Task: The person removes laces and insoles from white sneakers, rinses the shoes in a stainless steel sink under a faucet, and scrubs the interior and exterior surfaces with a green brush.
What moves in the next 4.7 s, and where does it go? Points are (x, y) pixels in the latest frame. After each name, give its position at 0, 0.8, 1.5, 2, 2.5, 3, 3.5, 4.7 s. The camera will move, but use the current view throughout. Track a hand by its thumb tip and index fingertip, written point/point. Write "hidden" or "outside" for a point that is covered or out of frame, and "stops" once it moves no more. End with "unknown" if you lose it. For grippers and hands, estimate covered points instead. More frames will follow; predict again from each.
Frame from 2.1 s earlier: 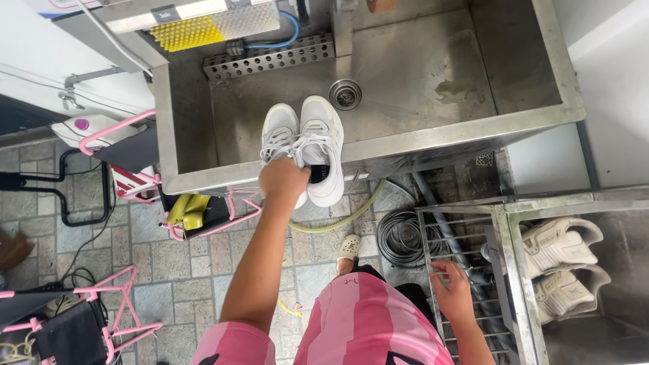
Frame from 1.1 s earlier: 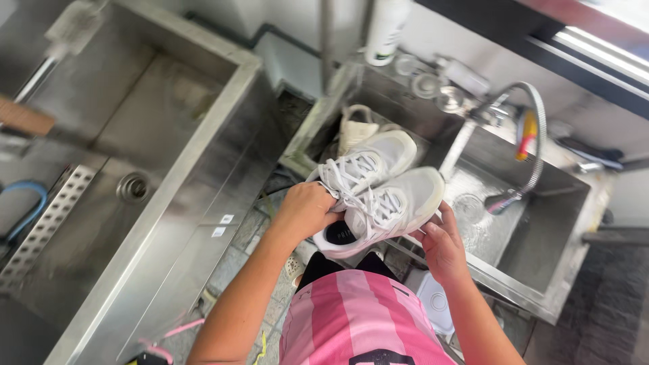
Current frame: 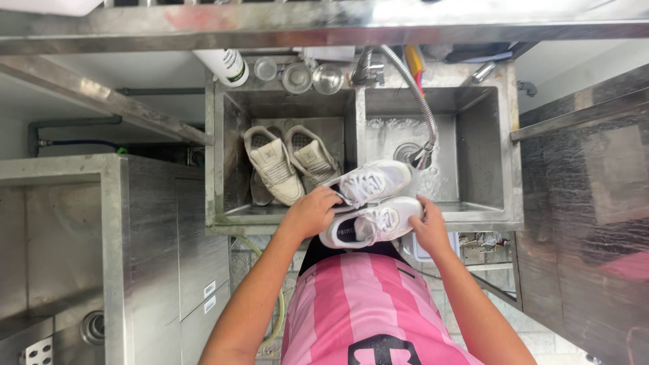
white sneaker with paper tag: (373, 223) (370, 223) (352, 227) (375, 231) stops
white sneaker: (367, 185) (248, 209) (231, 216) (238, 216) stops
left hand: (333, 213)/(341, 203) (213, 229)/(206, 229) (219, 227)/(217, 220) (378, 236)/(371, 227) (381, 232)/(371, 226) (379, 230)/(377, 222) (377, 226)/(374, 222) (376, 241)/(363, 228)
right hand: (411, 216)/(419, 198) (404, 209)/(415, 196) (383, 221)/(375, 210) (410, 213)/(406, 208) (409, 215)/(409, 209) (399, 221)/(398, 217) (397, 222)/(406, 212) (416, 217)/(418, 211)

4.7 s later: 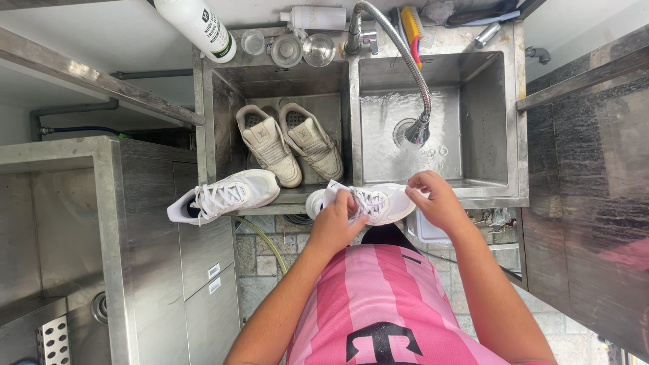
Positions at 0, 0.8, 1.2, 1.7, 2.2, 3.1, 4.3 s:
white sneaker with paper tag: (367, 204) (374, 175) (388, 171) (367, 215) (380, 214) (381, 220) (365, 194)
left hand: (366, 217)/(353, 204) (354, 197)/(335, 192) (360, 224)/(341, 205) (349, 223)/(333, 196) (356, 229)/(330, 157) (368, 231)/(353, 206) (336, 221)/(321, 185)
right hand: (407, 191)/(410, 186) (378, 218)/(382, 174) (403, 209)/(402, 165) (392, 208)/(380, 175) (405, 220)/(409, 146) (405, 165)/(376, 159) (396, 223)/(419, 157)

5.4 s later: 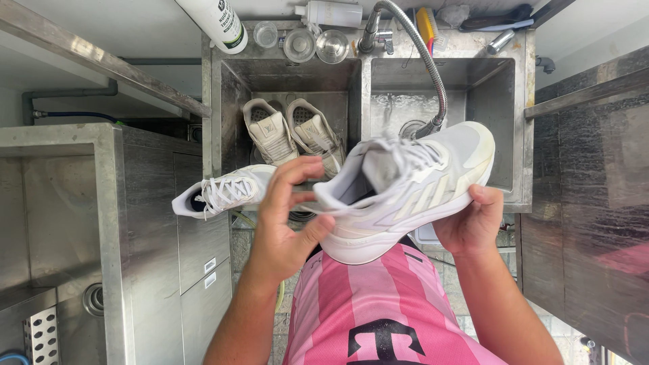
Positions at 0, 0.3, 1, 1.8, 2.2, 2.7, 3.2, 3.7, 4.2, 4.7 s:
white sneaker with paper tag: (404, 191) (410, 185) (376, 188) (373, 186) (374, 185) (369, 184) (371, 187) (373, 187) (370, 190) (364, 193)
left hand: (336, 220)/(317, 166) (370, 245)/(350, 180) (312, 203)/(313, 186) (353, 209)/(349, 209) (327, 263)/(328, 256) (375, 191)/(365, 187) (310, 157)/(318, 159) (377, 187)/(369, 185) (367, 247)/(376, 229) (353, 240)/(364, 242)
right hand: (478, 188)/(445, 152) (485, 193)/(452, 148) (419, 178)/(422, 164) (371, 212)/(380, 169) (371, 206)/(378, 166) (367, 210)/(376, 170) (371, 213)/(372, 172) (368, 212)/(374, 172) (370, 212)/(372, 172) (369, 213)/(369, 176)

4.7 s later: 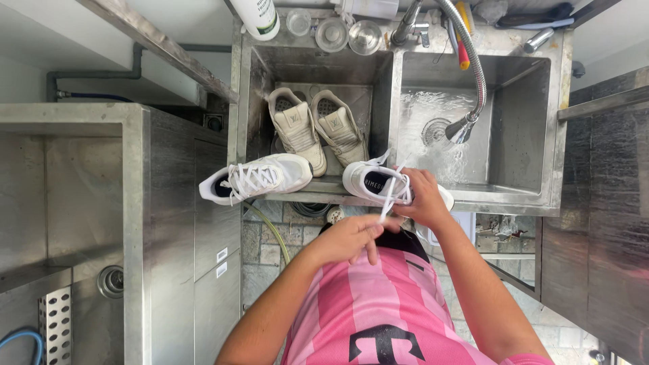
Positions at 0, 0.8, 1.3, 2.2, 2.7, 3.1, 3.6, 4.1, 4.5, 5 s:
white sneaker with paper tag: (390, 187) (390, 185) (402, 183) (401, 185) (394, 185) (399, 189) (392, 185) (401, 190) stops
left hand: (384, 232)/(394, 234) (389, 188)/(379, 179) (396, 178)/(390, 179) (314, 188)/(308, 202) (392, 192)/(386, 187) (404, 197)/(396, 200) (400, 184)/(401, 189) (401, 183)/(395, 174) (411, 206)/(397, 194) (378, 173)/(382, 174)
right hand: (395, 207)/(397, 169) (402, 195)/(392, 164) (398, 178)/(392, 169) (414, 178)/(411, 169) (408, 187)/(400, 182) (410, 171)/(404, 159) (391, 206)/(385, 192) (409, 164)/(405, 161) (413, 159)/(408, 160) (419, 190)/(411, 176)

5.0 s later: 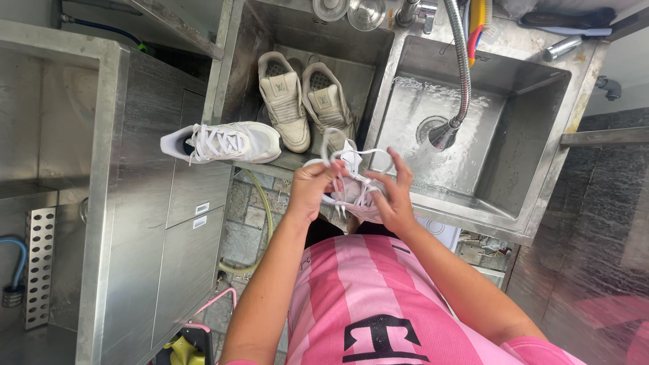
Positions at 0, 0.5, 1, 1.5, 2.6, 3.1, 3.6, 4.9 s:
white sneaker with paper tag: (355, 193) (350, 178) (359, 186) (356, 188) (353, 191) (353, 191) (356, 193) (346, 189)
left hand: (335, 167)/(341, 169) (380, 210)/(383, 202) (354, 181)/(351, 177) (349, 207)/(345, 194) (347, 208)/(344, 195) (345, 208)/(344, 197) (363, 212)/(350, 194) (361, 217)/(354, 198)
right hand: (374, 193)/(367, 177) (353, 207)/(346, 183) (363, 181)/(357, 182) (362, 184)/(357, 183) (363, 178)/(361, 178) (366, 177)/(365, 177) (382, 162)/(377, 153) (366, 193)/(373, 181)

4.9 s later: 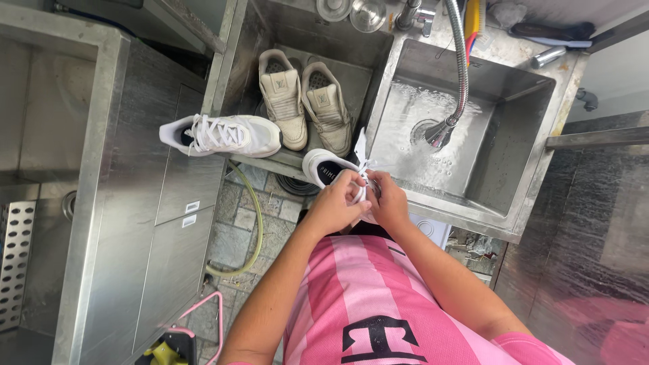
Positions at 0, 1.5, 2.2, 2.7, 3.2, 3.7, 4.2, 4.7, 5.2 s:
white sneaker with paper tag: (350, 182) (343, 182) (340, 182) (343, 185) (351, 175) (358, 180) (358, 176) (362, 177) (364, 176)
left hand: (365, 208)/(358, 190) (286, 269)/(291, 278) (284, 234)/(289, 243) (347, 198)/(339, 177) (353, 182)/(349, 175) (285, 138)/(284, 127) (343, 181)/(355, 172) (348, 189)/(349, 180) (367, 180)/(367, 172)
right hand: (368, 188)/(375, 176) (365, 190)/(374, 179) (362, 187)/(369, 173) (357, 175)/(358, 158) (371, 177)/(378, 162) (377, 178)/(381, 168) (355, 192)/(355, 181) (380, 184)/(376, 186) (370, 195)/(375, 177)

